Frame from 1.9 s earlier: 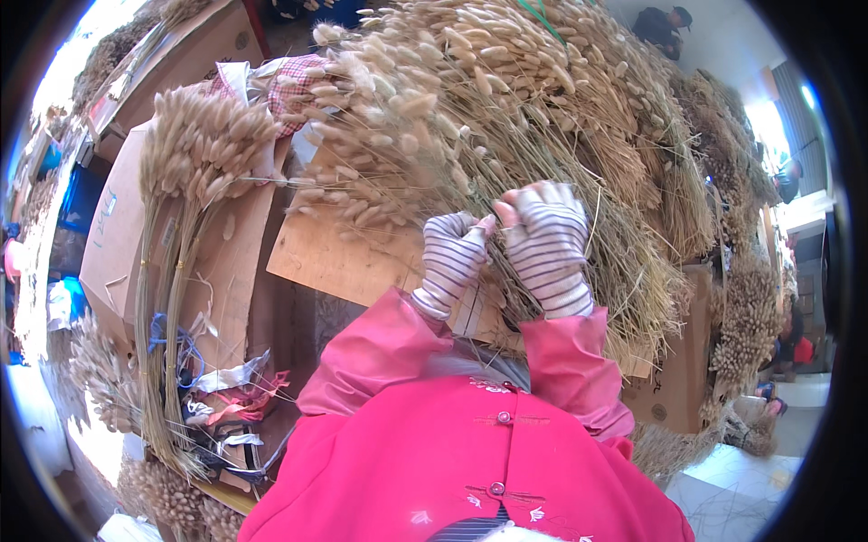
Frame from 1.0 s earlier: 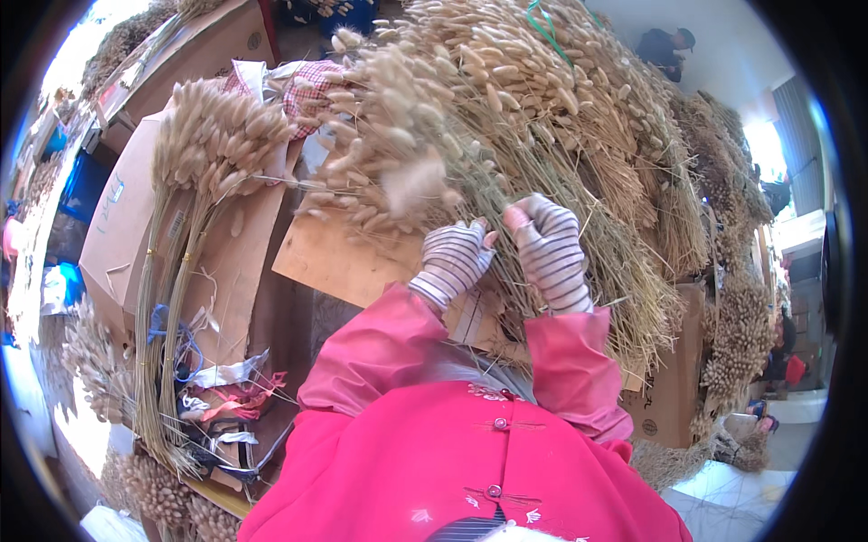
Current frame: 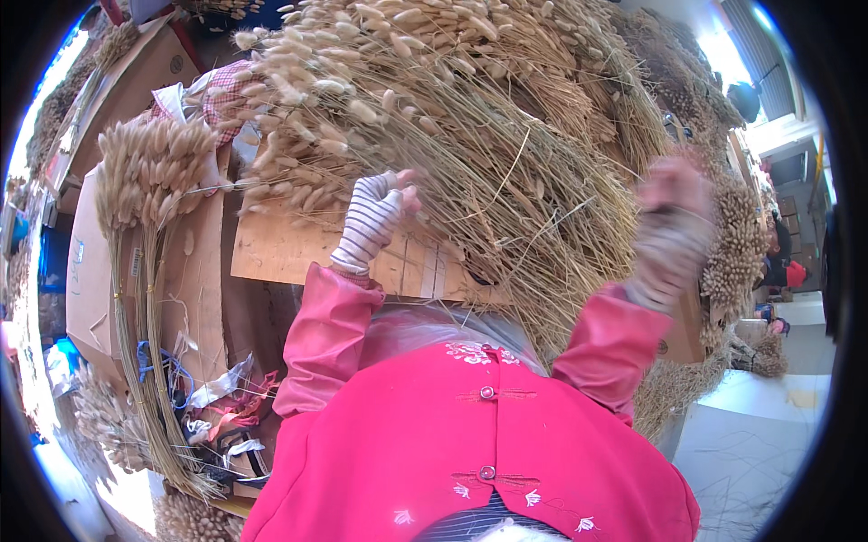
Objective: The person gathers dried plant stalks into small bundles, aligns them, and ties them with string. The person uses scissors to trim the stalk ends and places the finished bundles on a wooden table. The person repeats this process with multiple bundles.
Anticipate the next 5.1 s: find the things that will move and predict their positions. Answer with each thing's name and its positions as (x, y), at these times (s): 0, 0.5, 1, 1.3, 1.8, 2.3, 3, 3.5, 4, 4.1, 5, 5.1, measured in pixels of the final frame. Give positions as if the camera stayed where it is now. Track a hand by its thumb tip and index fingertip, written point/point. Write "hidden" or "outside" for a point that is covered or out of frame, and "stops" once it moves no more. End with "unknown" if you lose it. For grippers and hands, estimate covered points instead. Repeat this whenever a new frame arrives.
large loose bunch of dried bunny-tail stalks: (448, 169) (454, 164) (451, 164) (448, 152) (478, 179) (484, 184) (434, 161) (446, 157) (457, 176) (465, 182) (457, 142) (461, 136)
black-handled scissors: hidden hidden hidden hidden hidden hidden hidden (478, 267) (478, 267) (478, 267) (480, 225) (481, 218)
left hand: (416, 188)/(420, 176) (459, 191)/(466, 180) (452, 208)/(456, 193) (471, 197)/(470, 164) (467, 191)/(463, 150) (462, 195)/(463, 150) (441, 263)/(441, 243) (441, 272)/(437, 243) (430, 278)/(417, 244) (434, 279)/(417, 244) (425, 285)/(419, 249) (425, 286)/(420, 249)
right hand: (652, 198)/(653, 190) (499, 223)/(507, 227) (496, 216)/(511, 204) (509, 214)/(522, 204) (679, 321)/(678, 324) (599, 443)/(606, 449) (495, 243)/(523, 193) (530, 209)/(538, 181) (533, 231)/(535, 205) (535, 247)/(542, 213) (501, 232)/(508, 190) (498, 221)/(509, 185)

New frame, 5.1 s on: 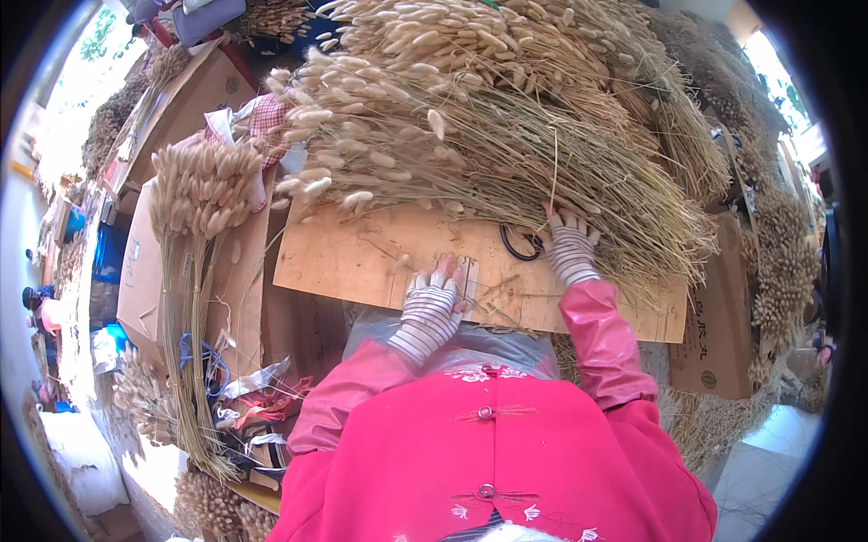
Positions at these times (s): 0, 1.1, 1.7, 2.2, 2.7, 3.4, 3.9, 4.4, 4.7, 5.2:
large loose bunch of dried bunny-tail stalks: (495, 156) (477, 163) (480, 195) (489, 177) (501, 182) (487, 184) stops
small bunch of dried bunny-tail stalks: hidden hidden hidden hidden hidden (353, 270) (372, 287) (354, 279) (354, 286) (357, 293)
left hand: (460, 306)/(456, 270) (457, 281)/(447, 251) (430, 280)/(433, 267) (436, 285)/(435, 262) (421, 281)/(427, 273) (333, 260)/(348, 263) (364, 282)/(371, 278) (342, 278)/(353, 266) (342, 281)/(355, 277) (347, 283)/(356, 283)
right hand: (538, 243)/(550, 206) (604, 219)/(598, 177) (534, 280)/(529, 241) (546, 293)/(540, 255) (543, 140)/(547, 142) (553, 328)/(545, 315) (468, 287)/(462, 273) (414, 276)/(411, 266) (418, 283)/(415, 271) (417, 269)/(421, 267)

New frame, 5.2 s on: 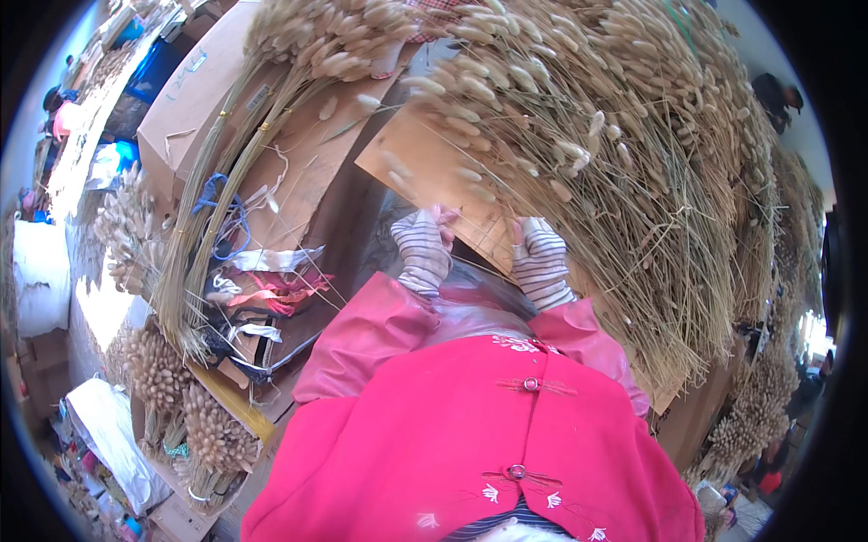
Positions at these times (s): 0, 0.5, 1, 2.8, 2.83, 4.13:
small bunch of dried bunny-tail stalks: (441, 217) (443, 210) (442, 204) (463, 195) (462, 196) (453, 199)
left hand: (435, 201)/(441, 206) (432, 193)/(442, 196) (436, 193)/(447, 196) (462, 198)/(476, 203) (461, 198)/(476, 203) (444, 196)/(456, 197)
right hand: (516, 227)/(520, 227) (534, 272)/(541, 273) (488, 187)/(495, 167) (467, 153)/(471, 162) (464, 153)/(471, 163) (472, 195)/(479, 183)

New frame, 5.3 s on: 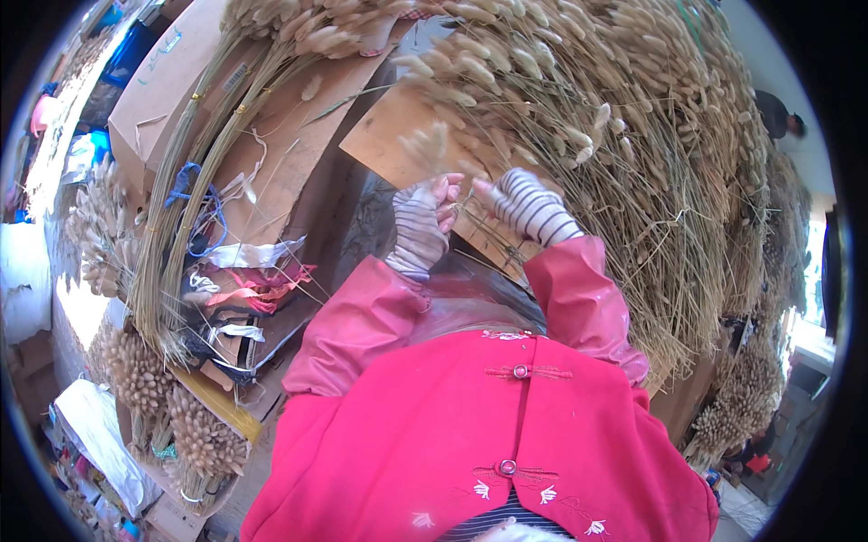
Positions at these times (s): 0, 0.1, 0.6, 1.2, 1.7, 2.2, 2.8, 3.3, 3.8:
left hand: (443, 178)/(457, 176) (445, 179)/(459, 180) (444, 178)/(456, 180) (436, 186)/(445, 181) (442, 184)/(452, 188) (441, 187)/(453, 189) (462, 191)/(468, 206) (453, 192)/(463, 187) (443, 186)/(457, 189)
right hand: (474, 189)/(498, 206) (463, 193)/(476, 217) (514, 261)/(534, 257) (528, 262)/(534, 251) (468, 185)/(472, 168) (471, 177)/(479, 169) (459, 163)/(466, 160) (480, 213)/(487, 219) (538, 255)/(548, 254)

